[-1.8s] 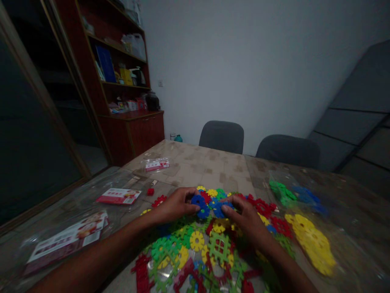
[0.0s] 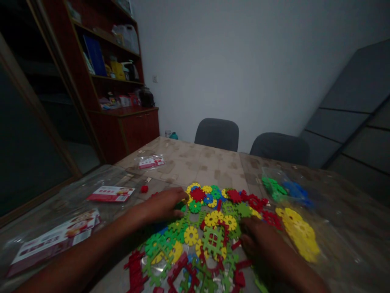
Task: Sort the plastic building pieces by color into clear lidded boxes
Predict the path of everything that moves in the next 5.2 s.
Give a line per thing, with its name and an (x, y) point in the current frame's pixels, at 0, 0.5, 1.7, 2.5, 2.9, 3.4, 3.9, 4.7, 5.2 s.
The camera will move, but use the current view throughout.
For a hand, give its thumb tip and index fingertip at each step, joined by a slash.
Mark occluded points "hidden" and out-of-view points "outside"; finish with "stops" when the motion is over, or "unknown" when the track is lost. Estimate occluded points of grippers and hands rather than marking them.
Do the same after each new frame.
blue plastic gear: hidden hidden (215, 199) (216, 201) (216, 202) (216, 200) (217, 203) (220, 204) (215, 207)
blue plastic gear: hidden (167, 207) (177, 201) (182, 206) (182, 206) (183, 205) (181, 204) (184, 208) (184, 208)
left hand: (180, 216)/(189, 204) (159, 212)/(169, 201) (168, 209)/(180, 201) (153, 218)/(170, 207) (161, 211)/(173, 204) (174, 210)/(183, 202) (173, 211)/(178, 202) (173, 200)/(172, 197) (176, 203)/(183, 197)
right hand: (245, 236)/(241, 233) (215, 204)/(211, 197) (221, 203)/(216, 198) (218, 208)/(216, 204) (215, 205)/(215, 202) (218, 209)/(213, 201) (213, 206)/(214, 203) (223, 205)/(227, 209) (217, 211)/(217, 207)

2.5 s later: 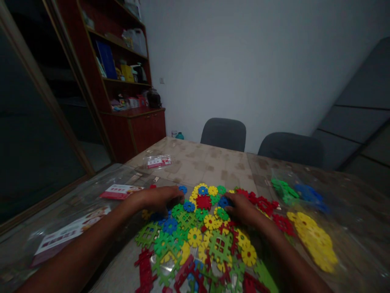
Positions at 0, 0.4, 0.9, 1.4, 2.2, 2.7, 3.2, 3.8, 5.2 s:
blue plastic gear: (224, 203) (224, 203) (223, 201) (224, 204) (227, 206) (223, 209) (223, 209) (225, 208) (299, 173)
blue plastic gear: (189, 207) (189, 207) (191, 205) (188, 204) (192, 208) (192, 208) (188, 208) hidden (291, 179)
left hand: (162, 217)/(178, 207) (169, 210)/(181, 204) (181, 209)/(191, 202) (181, 210)/(186, 201) (181, 200)/(179, 196) (184, 203)/(191, 197) (187, 211)/(190, 205) unknown
right hand: (226, 209)/(224, 205) (222, 207)/(222, 204) (225, 211)/(221, 202) (220, 208)/(221, 204) (231, 206)/(236, 211) (225, 212)/(224, 209) (226, 214)/(223, 207) (227, 216)/(225, 208) (288, 172)/(293, 178)

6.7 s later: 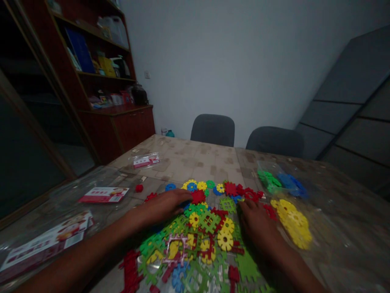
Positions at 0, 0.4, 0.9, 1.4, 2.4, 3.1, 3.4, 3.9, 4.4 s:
blue plastic gear: (238, 199) (235, 199) (227, 200) (224, 202) (229, 206) (228, 205) (227, 207) (226, 207) (207, 219)
blue plastic gear: hidden hidden hidden hidden hidden (151, 212) (156, 205) (167, 200) (199, 217)
left hand: (182, 211)/(196, 204) (184, 206)/(192, 204) (187, 202)/(196, 199) (184, 213)/(189, 208) (179, 209)/(181, 211) (148, 209)/(157, 208) (146, 220)/(155, 208) (163, 208)/(166, 206) (200, 228)/(196, 210)
right hand: (245, 215)/(236, 209) (245, 205)/(235, 202) (230, 207)/(230, 204) (224, 204)/(225, 201) (230, 209)/(235, 206) (226, 205)/(226, 209) (226, 210)/(221, 209) (225, 205)/(222, 206) (206, 221)/(203, 214)

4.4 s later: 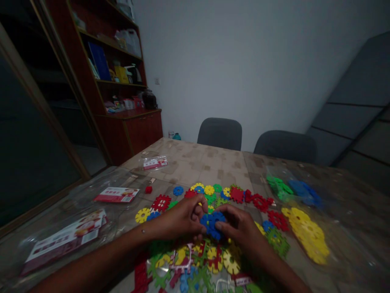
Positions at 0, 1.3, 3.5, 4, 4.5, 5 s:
blue plastic gear: (216, 225) (321, 181) hidden hidden hidden hidden
blue plastic gear: (207, 222) (319, 182) hidden hidden hidden hidden
blue plastic gear: hidden hidden hidden (167, 226) (175, 224) (178, 216)
left hand: (208, 233)/(204, 214) (199, 208)/(197, 213) (210, 171)/(211, 175) (148, 227)/(160, 219) (171, 228)/(174, 220) (175, 217)/(175, 214)
right hand: (215, 226)/(212, 219) (325, 163)/(325, 164) (144, 286)/(167, 281) (226, 261)/(213, 249) (206, 289)/(196, 245) (226, 235)/(217, 225)

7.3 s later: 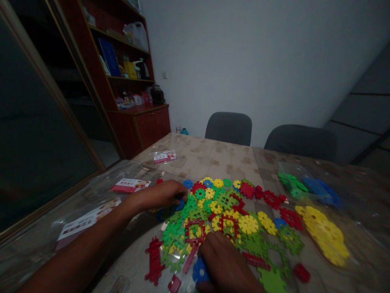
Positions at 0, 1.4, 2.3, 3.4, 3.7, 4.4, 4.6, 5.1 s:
blue plastic gear: (200, 273) (247, 254) (246, 257) (244, 257) (237, 239) (219, 227) (220, 229) (222, 225)
blue plastic gear: (179, 204) (169, 192) hidden hidden (186, 197) (213, 211) (216, 213) (220, 219)
blue plastic gear: (162, 215) (162, 215) (170, 211) (175, 209) (184, 206) (208, 221) (204, 228) (204, 207)
left hand: (176, 204)/(181, 205) (165, 199)/(173, 198) (158, 214)/(173, 205) (165, 211)/(176, 212) (184, 207)/(188, 203) (218, 217)/(214, 220) (212, 220)/(213, 219) (205, 215)/(220, 199)
right hand: (199, 288)/(198, 257) (259, 256)/(253, 256) (258, 259)/(251, 255) (254, 260)/(249, 255) (240, 243)/(242, 243) (219, 225)/(223, 222) (220, 224)/(220, 214) (224, 221)/(224, 223)

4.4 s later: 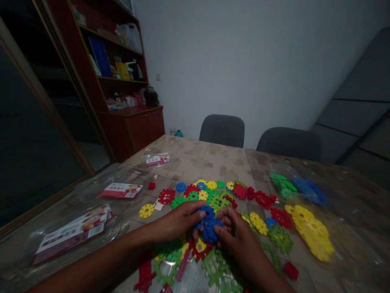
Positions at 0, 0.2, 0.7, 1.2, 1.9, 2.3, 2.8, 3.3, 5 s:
blue plastic gear: (211, 230) (212, 232) (214, 228) (213, 226) (214, 225) (224, 217) (334, 171) hidden hidden
blue plastic gear: (206, 214) (209, 215) (213, 221) (213, 221) (214, 221) (225, 214) (334, 170) hidden hidden
blue plastic gear: (200, 224) (196, 231) (196, 210) (204, 211) (213, 222) (224, 217) (333, 172) hidden hidden
left hand: (211, 219)/(206, 223) (205, 223)/(206, 222) (198, 219)/(212, 201) (206, 217)/(216, 194) (207, 228)/(219, 199) (212, 224)/(214, 194) (202, 207)/(210, 188) (193, 200)/(203, 186) (177, 244)/(195, 229)
right hand: (211, 228)/(216, 225) (213, 227)/(213, 216) (216, 223)/(217, 225) (217, 222)/(217, 225) (216, 222)/(218, 222) (229, 213)/(231, 211) (333, 167)/(341, 172) unknown

